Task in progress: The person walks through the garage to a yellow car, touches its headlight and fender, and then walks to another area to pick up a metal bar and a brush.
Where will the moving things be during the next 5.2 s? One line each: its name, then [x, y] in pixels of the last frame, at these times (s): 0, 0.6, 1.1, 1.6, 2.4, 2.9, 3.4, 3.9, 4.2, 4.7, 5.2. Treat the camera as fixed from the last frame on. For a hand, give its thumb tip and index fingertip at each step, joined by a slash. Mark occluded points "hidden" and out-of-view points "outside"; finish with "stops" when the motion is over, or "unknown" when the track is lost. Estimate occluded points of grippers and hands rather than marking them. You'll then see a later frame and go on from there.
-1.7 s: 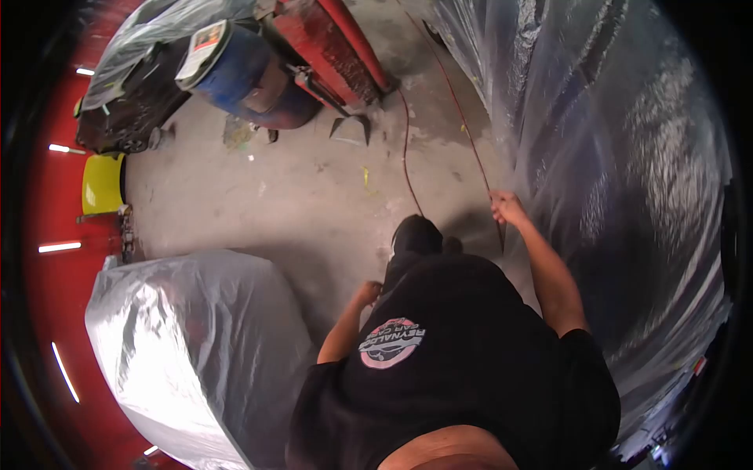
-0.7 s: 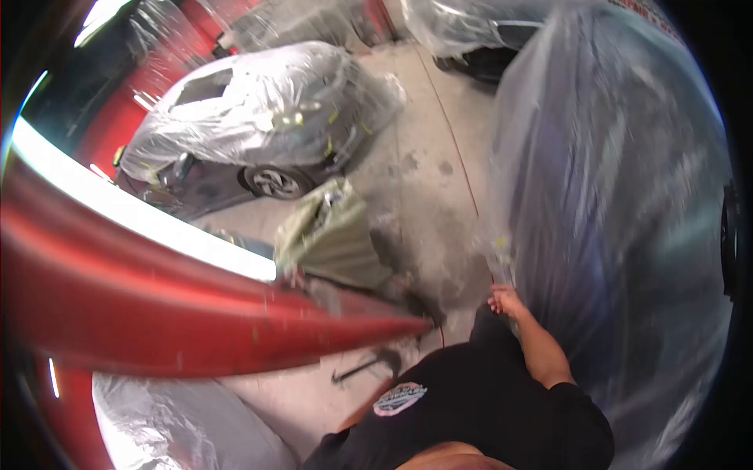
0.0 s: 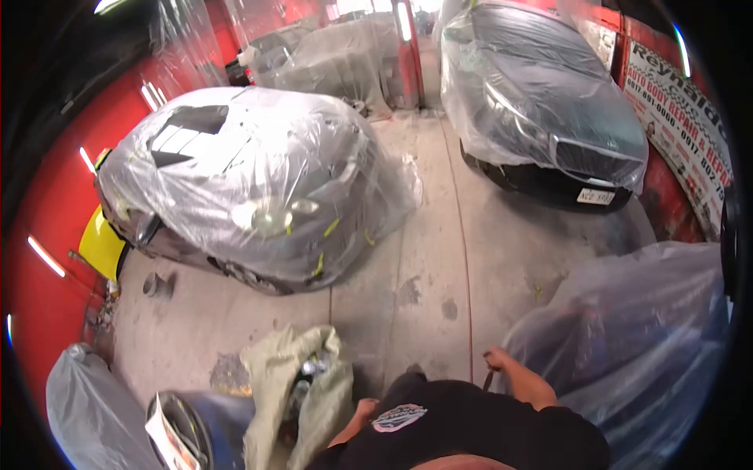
left hand: [378, 397]/[378, 400] [388, 226]/[389, 230] [394, 185]/[394, 188] [380, 111]/[382, 113] [366, 101]/[367, 104] [332, 94]/[333, 96] [309, 102]/[311, 104] [268, 102]/[269, 103] [267, 112]/[267, 115] [242, 114]/[243, 116] [245, 103]/[245, 104]
right hand: [488, 355]/[483, 352] [490, 242]/[487, 244] [453, 145]/[451, 146] [444, 121]/[444, 124] [399, 92]/[400, 95] [360, 82]/[359, 85] [315, 88]/[312, 90] [291, 91]/[291, 94] [277, 94]/[276, 96] [259, 96]/[261, 94] [266, 92]/[270, 89]

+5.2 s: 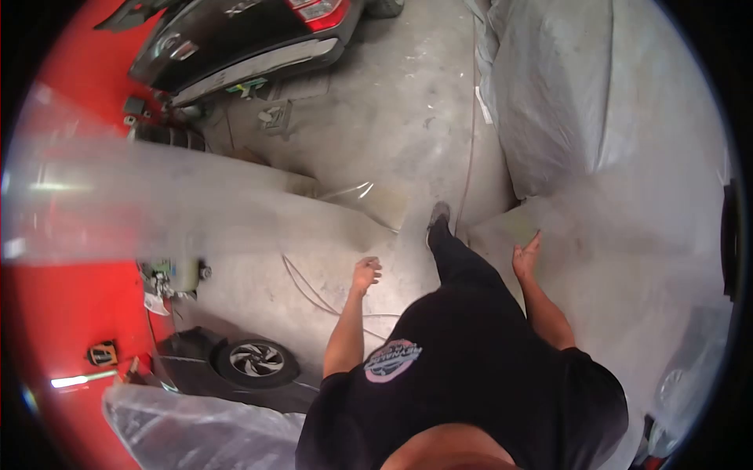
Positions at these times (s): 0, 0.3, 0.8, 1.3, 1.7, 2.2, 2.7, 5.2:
thin dark hand tool: hidden hidden [467, 58] outside outside outside outside hidden
left hand: [374, 258]/[376, 256] [368, 194]/[371, 198] [365, 63]/[367, 69] outside outside outside outside outside
right hand: [517, 241]/[540, 226] [490, 190]/[495, 181] [464, 57]/[464, 59] [482, 35]/[481, 38] outside outside outside outside

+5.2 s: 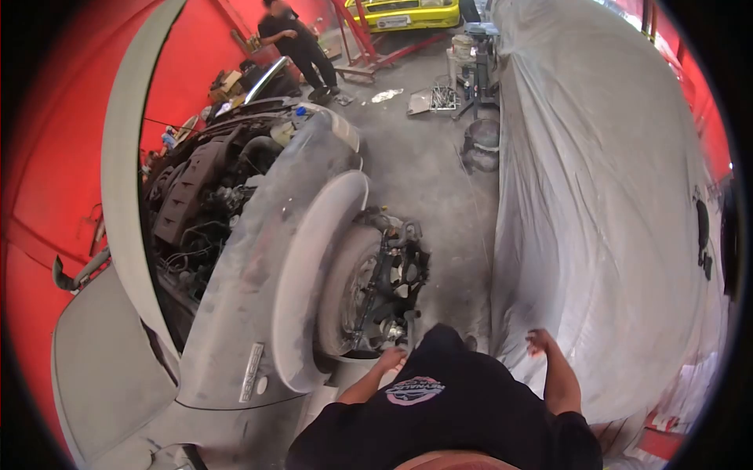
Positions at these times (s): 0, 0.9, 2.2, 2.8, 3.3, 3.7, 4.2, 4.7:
left hand: [405, 352]/[407, 353] [417, 144]/[417, 148] [354, 91]/[355, 95] [358, 101]/[357, 103] [356, 62]/[357, 65] [353, 69]/[354, 72] [349, 60]/[350, 63] [345, 71]/[346, 74]
right hand: [524, 335]/[522, 334] [498, 184]/[493, 181] [408, 77]/[409, 80] [400, 70]/[400, 72] [399, 63]/[400, 66] [402, 64]/[403, 67] [385, 58]/[387, 59] [401, 75]/[398, 77]

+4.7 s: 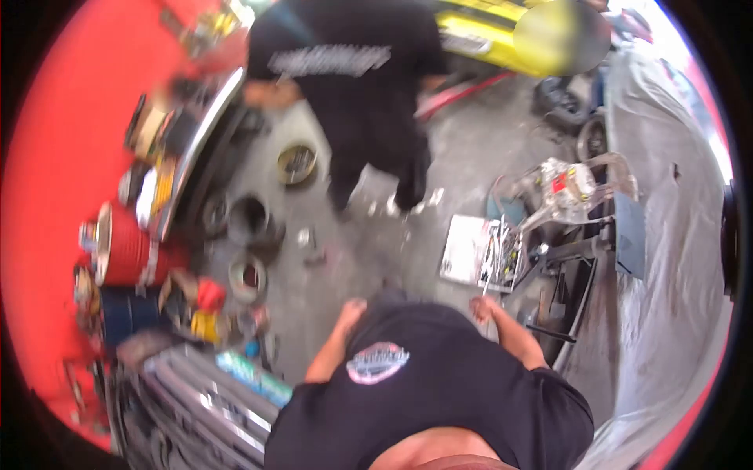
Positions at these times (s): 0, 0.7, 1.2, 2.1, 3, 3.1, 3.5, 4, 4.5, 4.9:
thin dark hand tool: hidden [372, 240] [345, 174] hidden hidden hidden hidden hidden hidden hidden
left hand: [364, 300]/[364, 300] [283, 282]/[286, 282] [268, 218]/[270, 220] [263, 115]/[266, 118] [267, 38]/[269, 41] [272, 39]/[272, 42] [297, 18]/[298, 21] outside outside outside
right hand: [469, 307]/[463, 303] [368, 241]/[369, 238] [342, 172]/[344, 172] [338, 115]/[340, 118] [310, 25]/[312, 28] [317, 29]/[319, 31] [347, 14]/[350, 17] [340, 31]/[337, 33] [336, 17]/[338, 20] [329, 16]/[332, 19]

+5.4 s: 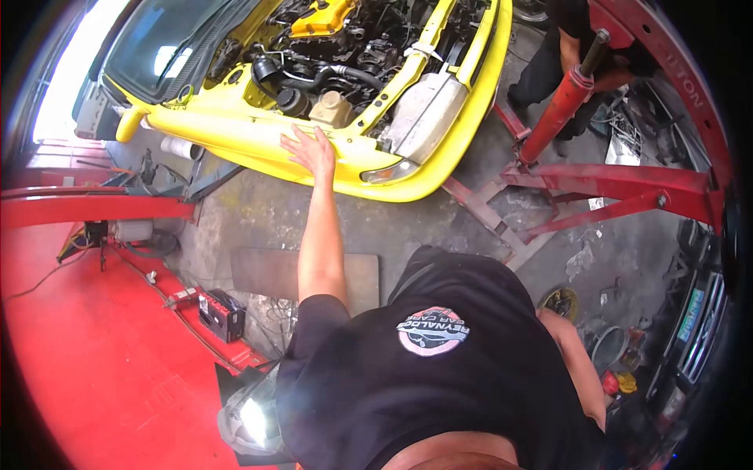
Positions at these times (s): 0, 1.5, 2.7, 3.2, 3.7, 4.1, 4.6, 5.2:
left hand: [319, 125]/[291, 122] [318, 111]/[299, 117] [313, 112]/[295, 113] [325, 118]/[306, 105] [326, 105]/[314, 91] stops
right hand: [531, 324]/[530, 314] [529, 339]/[519, 322] [538, 317]/[523, 302] [481, 273]/[486, 281] [469, 286]/[473, 291] [471, 284]/[475, 288] [468, 280]/[473, 284] [464, 282]/[468, 286]

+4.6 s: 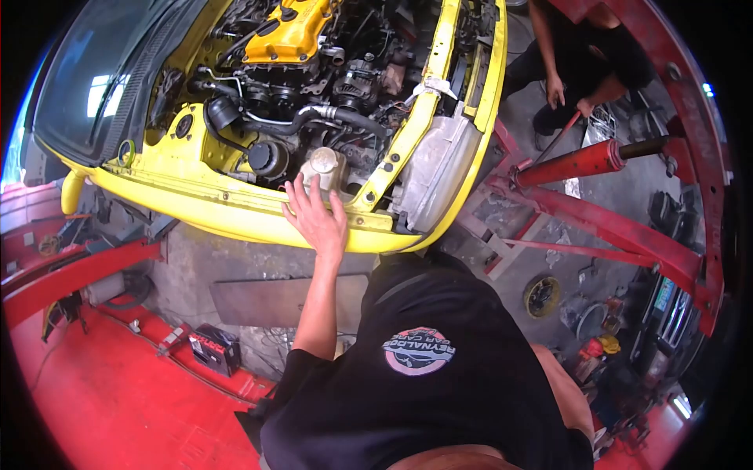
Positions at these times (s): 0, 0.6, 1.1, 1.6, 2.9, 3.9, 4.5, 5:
right hand: [501, 364]/[501, 361] [498, 367]/[498, 363] [500, 365]/[500, 362] [511, 323]/[511, 316] [425, 148]/[428, 123] stops

